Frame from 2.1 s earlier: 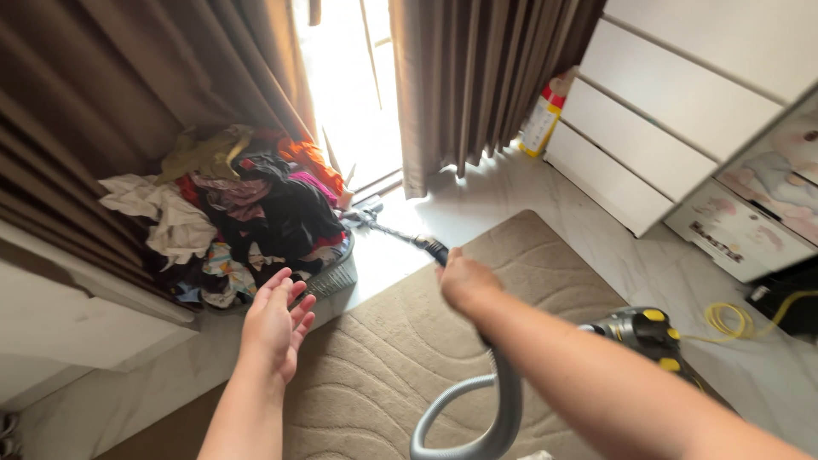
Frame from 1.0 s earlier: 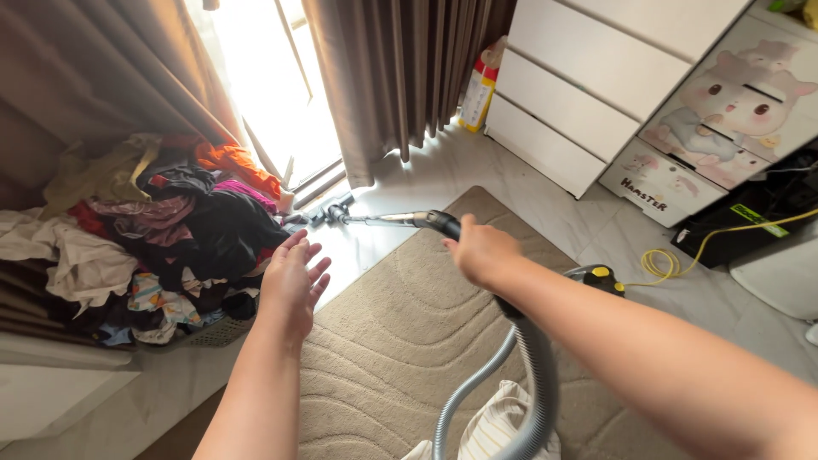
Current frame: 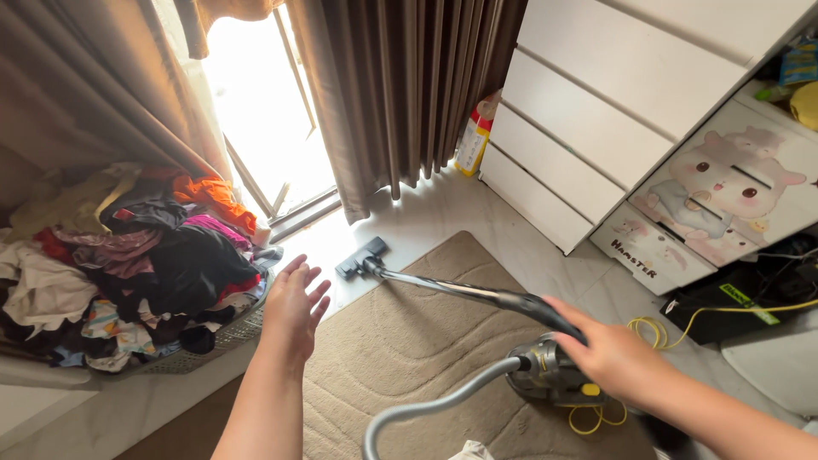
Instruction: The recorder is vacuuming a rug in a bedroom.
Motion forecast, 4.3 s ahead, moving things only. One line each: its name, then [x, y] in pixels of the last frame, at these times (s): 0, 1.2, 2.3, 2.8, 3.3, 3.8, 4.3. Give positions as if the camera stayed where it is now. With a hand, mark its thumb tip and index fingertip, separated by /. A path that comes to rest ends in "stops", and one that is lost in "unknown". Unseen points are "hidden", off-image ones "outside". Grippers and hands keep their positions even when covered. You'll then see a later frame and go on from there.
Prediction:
vacuum cleaner wand with hose and floor head: [492, 296] [476, 273] [436, 220] [470, 244] [423, 184] [467, 171] [580, 218]
left hand: [301, 269]/[305, 259] [315, 198]/[323, 193] [290, 205]/[297, 200] [312, 189]/[320, 187] [291, 187]/[296, 184] [348, 172]/[348, 171] [412, 149]/[410, 148]
right hand: [552, 338]/[547, 298] [546, 329]/[546, 281] [469, 252]/[471, 222] [510, 291]/[514, 255] [439, 206]/[439, 181] [489, 188]/[487, 165] [654, 254]/[648, 216]

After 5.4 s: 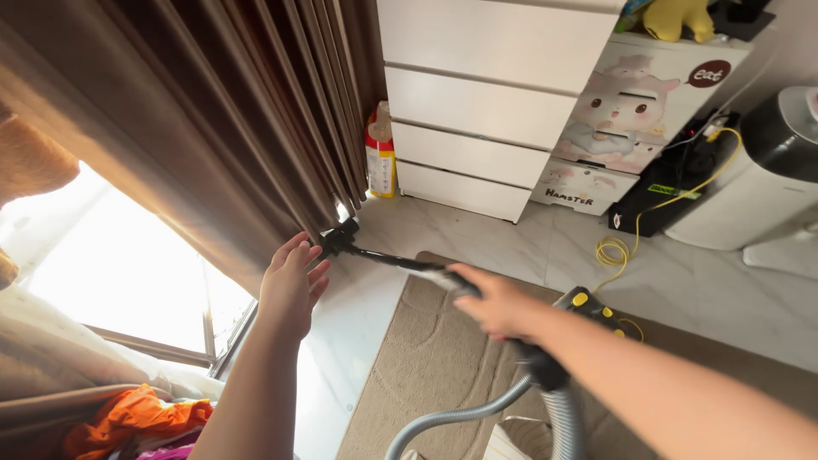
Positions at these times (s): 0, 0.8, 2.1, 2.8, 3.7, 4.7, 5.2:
vacuum cleaner wand with hose and floor head: [424, 270] [404, 257] [379, 213] [450, 166] [490, 182] [343, 214] [245, 335]
left hand: [304, 244]/[307, 235] [272, 281]/[276, 269] [249, 273]/[253, 261] [331, 234]/[325, 229] [378, 216]/[371, 210] [395, 261]/[371, 258] outside/[218, 402]
right hand: [458, 305]/[450, 270] [415, 289]/[424, 256] [400, 231]/[388, 201] [479, 173]/[465, 153] [527, 187]/[517, 167] [358, 209]/[353, 200] [279, 315]/[264, 295]

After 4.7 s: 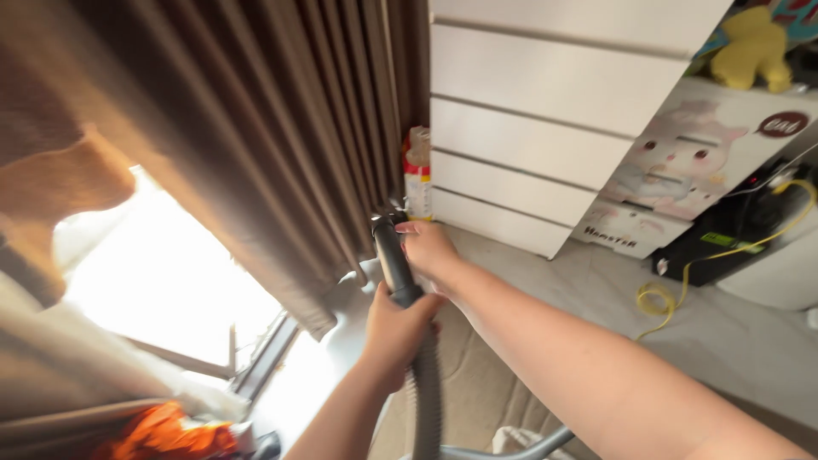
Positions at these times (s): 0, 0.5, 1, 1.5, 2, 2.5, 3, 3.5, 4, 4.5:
vacuum cleaner wand with hose and floor head: [389, 243] [287, 361] [332, 329] [292, 387] [366, 319] [360, 351] [408, 317] [379, 329] [394, 322] [430, 319]
left hand: [442, 300]/[416, 292] outside/[257, 429] [323, 390]/[305, 366] outside/[205, 459] [326, 389]/[320, 370] [284, 441]/[293, 412] [384, 378]/[371, 362] [350, 402]/[335, 388] [364, 402]/[351, 384] [411, 387]/[398, 369]
right hand: [401, 237]/[396, 227] [319, 341]/[306, 319] [357, 319]/[345, 300] [303, 408]/[291, 376] [386, 327]/[373, 307] [365, 378]/[364, 349] [419, 324]/[418, 310] [375, 345]/[380, 325] [388, 339]/[386, 320] [438, 320]/[432, 314]

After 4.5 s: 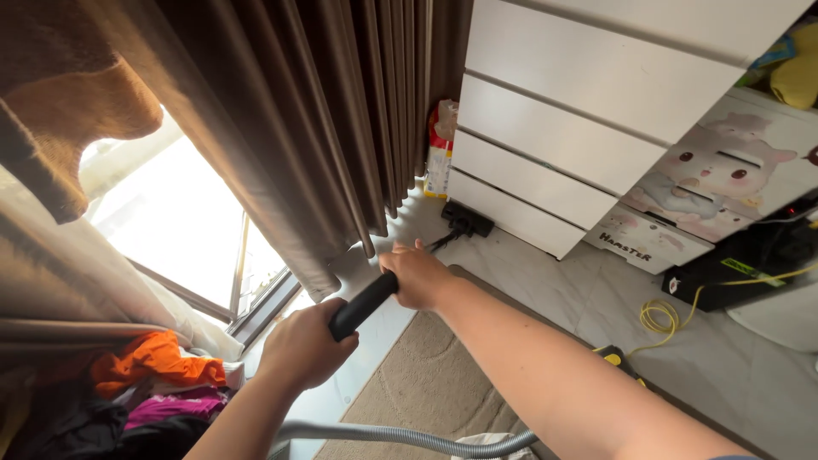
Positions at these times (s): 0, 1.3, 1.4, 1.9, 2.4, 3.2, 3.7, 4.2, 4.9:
vacuum cleaner wand with hose and floor head: [387, 280] [481, 342] [488, 346] [515, 400] [596, 423] outside outside [790, 417] outside
left hand: [353, 339]/[346, 322] [442, 419]/[440, 380] [448, 428]/[445, 388] outside/[469, 451] outside outside outside outside outside
right hand: [399, 284]/[394, 278] [482, 346]/[482, 338] [488, 351]/[489, 343] [513, 403]/[516, 394] [585, 421]/[578, 398] outside/[699, 451] outside [765, 413]/[753, 393] outside

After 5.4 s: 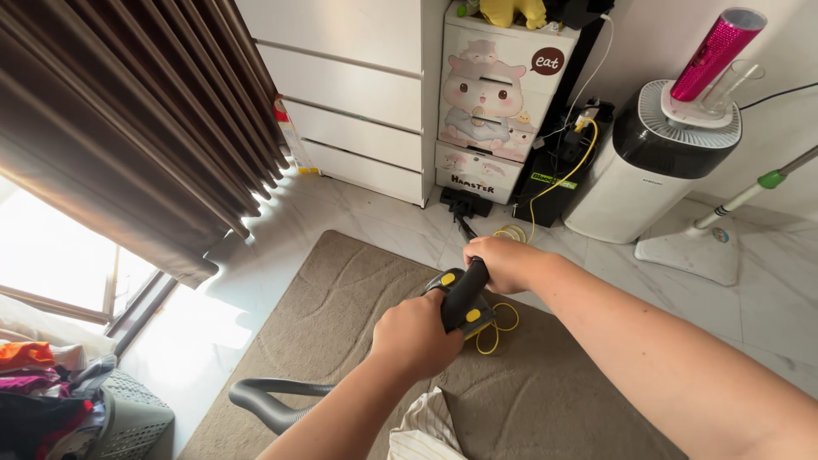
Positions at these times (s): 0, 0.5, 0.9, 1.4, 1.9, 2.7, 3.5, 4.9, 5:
vacuum cleaner wand with hose and floor head: [476, 270] [482, 286] [448, 297] [434, 322] [468, 280] [511, 241] [488, 273] [423, 248] [418, 247]
left hand: [455, 337]/[441, 311] [453, 357]/[441, 334] [419, 368]/[409, 341] [381, 399]/[385, 367] [429, 347]/[424, 317] [493, 302]/[479, 279] [480, 342]/[458, 321] [409, 314]/[392, 304] [403, 313]/[387, 305]
right hand: [484, 280]/[477, 269] [491, 301]/[483, 288] [455, 309]/[448, 286] [446, 330]/[439, 309] [473, 294]/[466, 277] [511, 253]/[500, 238] [496, 286]/[491, 264] [417, 258]/[418, 238] [411, 258]/[414, 238]

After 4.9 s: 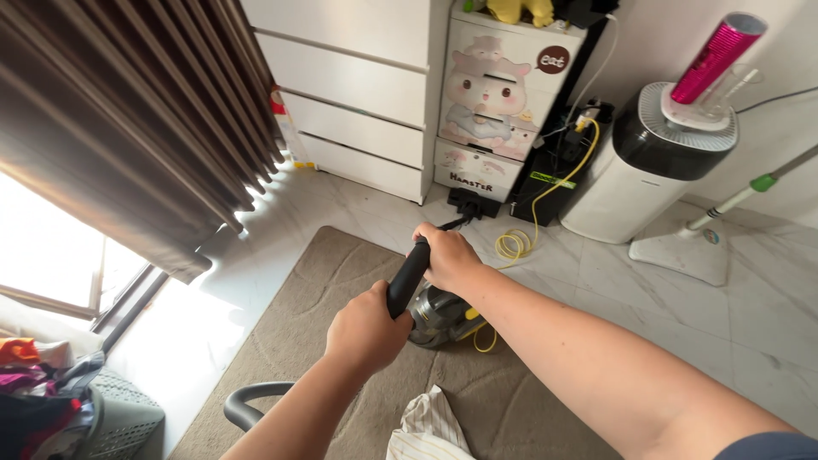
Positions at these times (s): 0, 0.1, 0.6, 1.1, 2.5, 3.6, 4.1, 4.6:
vacuum cleaner wand with hose and floor head: [421, 250] [415, 250] [404, 239] [385, 237] [419, 266] [498, 291] [477, 315] [435, 382]
left hand: [405, 318]/[388, 307] [399, 317]/[383, 308] [393, 302]/[372, 298] [358, 303]/[347, 293] [363, 327]/[368, 310] [461, 354]/[455, 327] [424, 398]/[421, 366] outside/[371, 454]
right hand: [414, 260]/[415, 240] [408, 260]/[411, 240] [397, 249]/[399, 229] [390, 253]/[385, 229] [427, 281]/[427, 267] [505, 306]/[498, 287] [478, 334]/[472, 313] [442, 395]/[431, 374]

